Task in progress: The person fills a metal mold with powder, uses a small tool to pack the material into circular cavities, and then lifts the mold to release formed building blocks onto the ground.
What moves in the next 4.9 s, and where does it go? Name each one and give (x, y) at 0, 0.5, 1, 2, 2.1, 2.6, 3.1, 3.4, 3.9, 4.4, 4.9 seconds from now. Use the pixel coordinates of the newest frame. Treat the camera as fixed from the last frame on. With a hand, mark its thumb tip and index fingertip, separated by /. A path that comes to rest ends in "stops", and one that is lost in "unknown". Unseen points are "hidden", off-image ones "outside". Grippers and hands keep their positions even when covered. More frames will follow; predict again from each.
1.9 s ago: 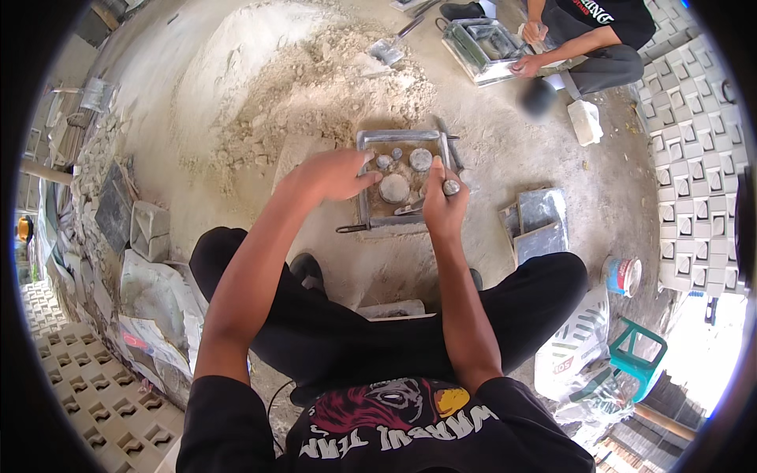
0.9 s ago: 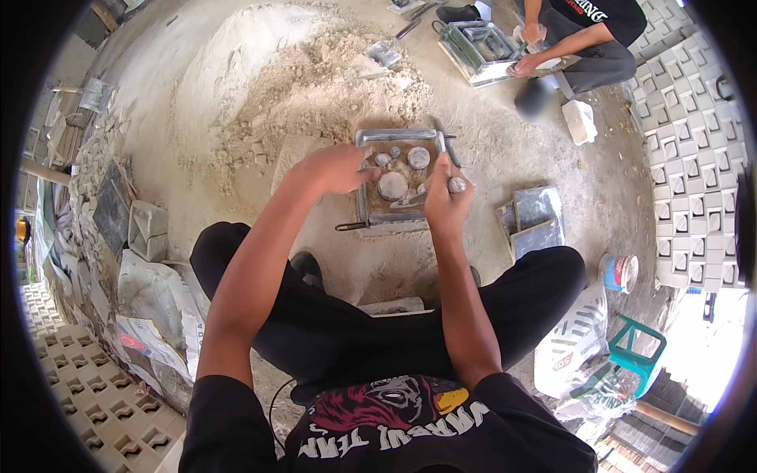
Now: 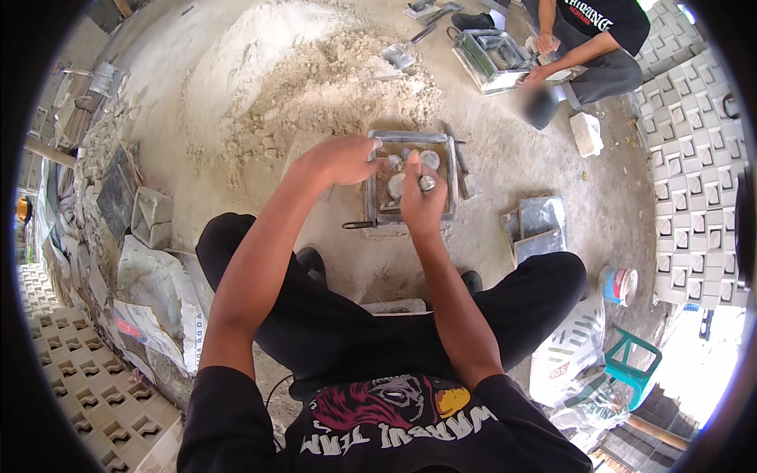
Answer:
metal hand tamper: (414, 193) (408, 185) (418, 192) (408, 182) (407, 189) (417, 174) (403, 175) (410, 182) (406, 159) (413, 143) (420, 138)
left hand: (385, 164)/(372, 149) (384, 162)/(373, 146) (379, 164)/(368, 149) (379, 159)/(370, 141) (379, 157)/(370, 140) (378, 157)/(365, 140) (374, 152)/(363, 136) (325, 131)/(338, 110) (319, 131)/(341, 111) (312, 123)/(329, 107) (314, 124)/(334, 107)
right hand: (414, 162)/(408, 183) (405, 150)/(400, 171) (417, 156)/(410, 176) (396, 159)/(397, 174) (392, 170)/(396, 187) (422, 136)/(411, 162) (393, 144)/(386, 158) (408, 151)/(401, 165) (401, 131)/(398, 148) (404, 113)/(400, 132) (416, 111)/(411, 133)

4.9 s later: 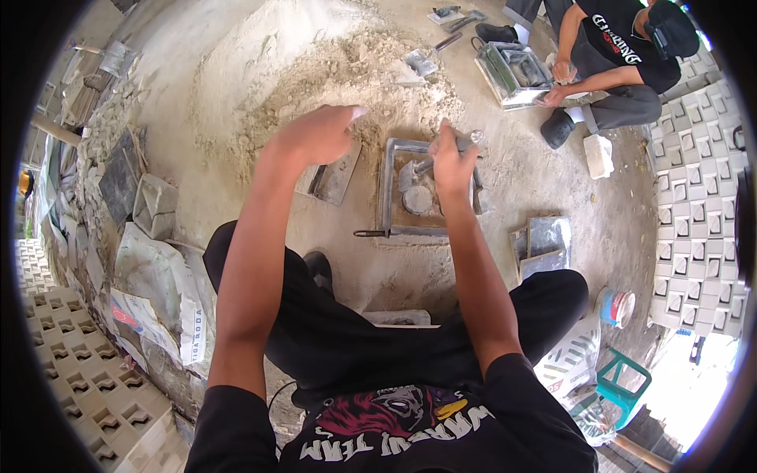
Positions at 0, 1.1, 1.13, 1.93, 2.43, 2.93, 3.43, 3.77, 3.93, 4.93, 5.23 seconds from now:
metal hand tamper: (445, 155) (432, 117) (431, 118) (429, 144) (422, 145) (431, 146) (420, 164) (426, 149) (418, 163) (433, 146) (418, 154)
left hand: (339, 131)/(360, 115) (343, 131)/(357, 114) (343, 131)/(358, 113) (351, 136)/(365, 118) (358, 137)/(371, 117) (360, 142)/(370, 124) stops
right hand: (443, 126)/(436, 149) (424, 92)/(419, 116) (425, 93)/(420, 116) (420, 109)/(418, 132) (411, 123)/(410, 144) (418, 127)/(412, 147) (413, 135)/(408, 155) (416, 128)/(413, 149) (410, 138)/(408, 156) (420, 123)/(413, 146) (409, 133)/(407, 155)

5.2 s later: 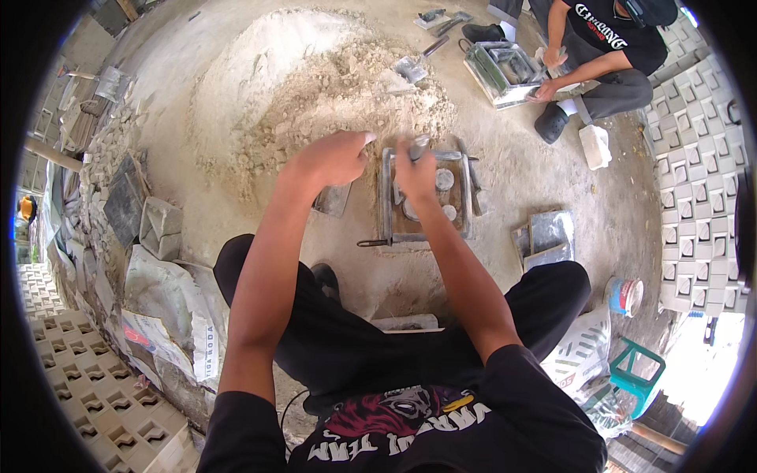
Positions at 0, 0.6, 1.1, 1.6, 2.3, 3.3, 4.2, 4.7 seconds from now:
metal hand tamper: (413, 161) (426, 151) (422, 138) (424, 124) (418, 145) (421, 150) (429, 185) (431, 188)
left hand: (358, 156)/(369, 136) (363, 156)/(375, 137) (366, 154)/(376, 136) (362, 156)/(373, 137) (362, 154)/(371, 136) (364, 156)/(375, 138) (386, 155)/(397, 136) (383, 165)/(392, 148)
right hand: (402, 140)/(402, 162) (418, 125)/(414, 147) (418, 115)/(415, 137) (415, 103)/(413, 125) (414, 120)/(411, 143) (402, 125)/(403, 143) (419, 160)/(413, 182) (422, 165)/(417, 189)

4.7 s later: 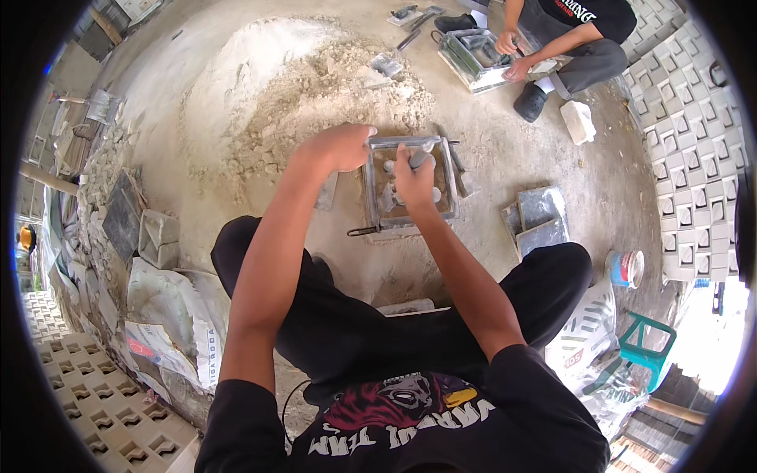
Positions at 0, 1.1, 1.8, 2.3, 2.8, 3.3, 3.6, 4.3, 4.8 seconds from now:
metal hand tamper: (413, 167) (428, 175) (404, 130) (428, 132) (426, 151) (433, 142) (425, 152) (412, 146) (443, 145)
left hand: (362, 146)/(372, 132) (364, 139)/(364, 136) (365, 184)/(370, 188) (360, 187)/(364, 196) stops
right hand: (402, 145)/(400, 169) (418, 153)/(413, 174) (399, 112)/(398, 134) (404, 118)/(417, 139) (415, 129)/(417, 149) (421, 128)/(423, 148) (417, 136)/(420, 155) (391, 137)/(402, 153) (434, 121)/(432, 144)

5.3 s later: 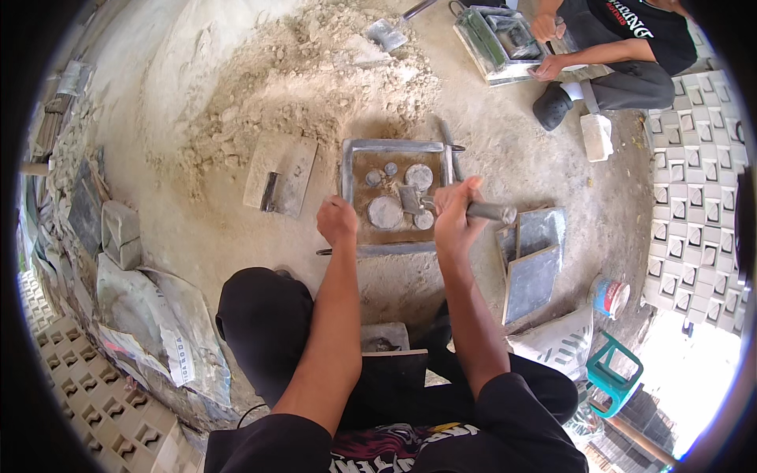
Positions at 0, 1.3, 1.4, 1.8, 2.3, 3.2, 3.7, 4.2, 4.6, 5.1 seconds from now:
metal hand tamper: (454, 207) (447, 186) (448, 185) (444, 143) (444, 173) (461, 207) (480, 206) (487, 171) (486, 216) (487, 234)
left hand: (332, 196)/(337, 205) (335, 193)/(334, 196) (338, 191)/(333, 186) (365, 188)/(353, 162) (367, 187)/(359, 160) (370, 184)/(352, 156) stops
right hand: (466, 177)/(445, 203) (450, 159)/(436, 185) (447, 151)/(434, 177) (440, 118)/(429, 143) (440, 144)/(430, 171) (453, 180)/(455, 206) (501, 185)/(479, 204) (496, 149)/(478, 173) (500, 195)/(481, 217) (497, 207)/(481, 233)

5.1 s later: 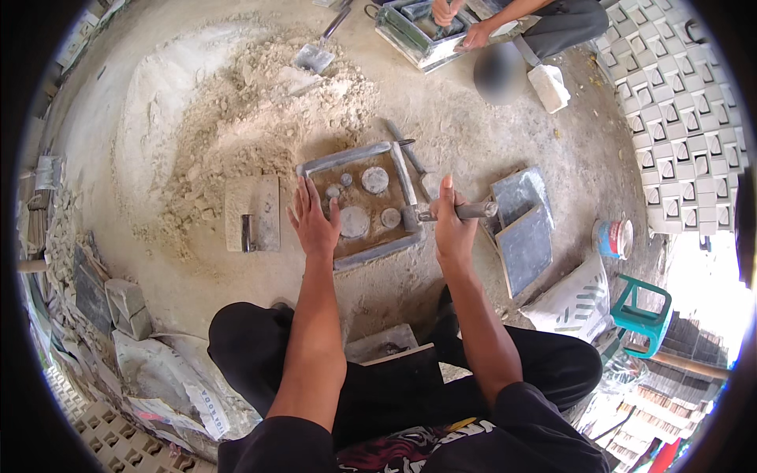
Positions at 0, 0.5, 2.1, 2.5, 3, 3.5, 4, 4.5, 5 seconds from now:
metal hand tamper: (450, 213) (447, 221) (415, 146) (402, 145) (383, 144) (370, 151) (389, 144) (392, 144) (398, 140)
right hand: (450, 184)/(444, 214) (435, 195)/(435, 221) (404, 115)/(405, 145) (384, 128)/(380, 138) (364, 137)/(376, 151) (343, 141)/(356, 156) (371, 133)/(383, 149) (374, 130)/(389, 148) (370, 126)/(379, 143)

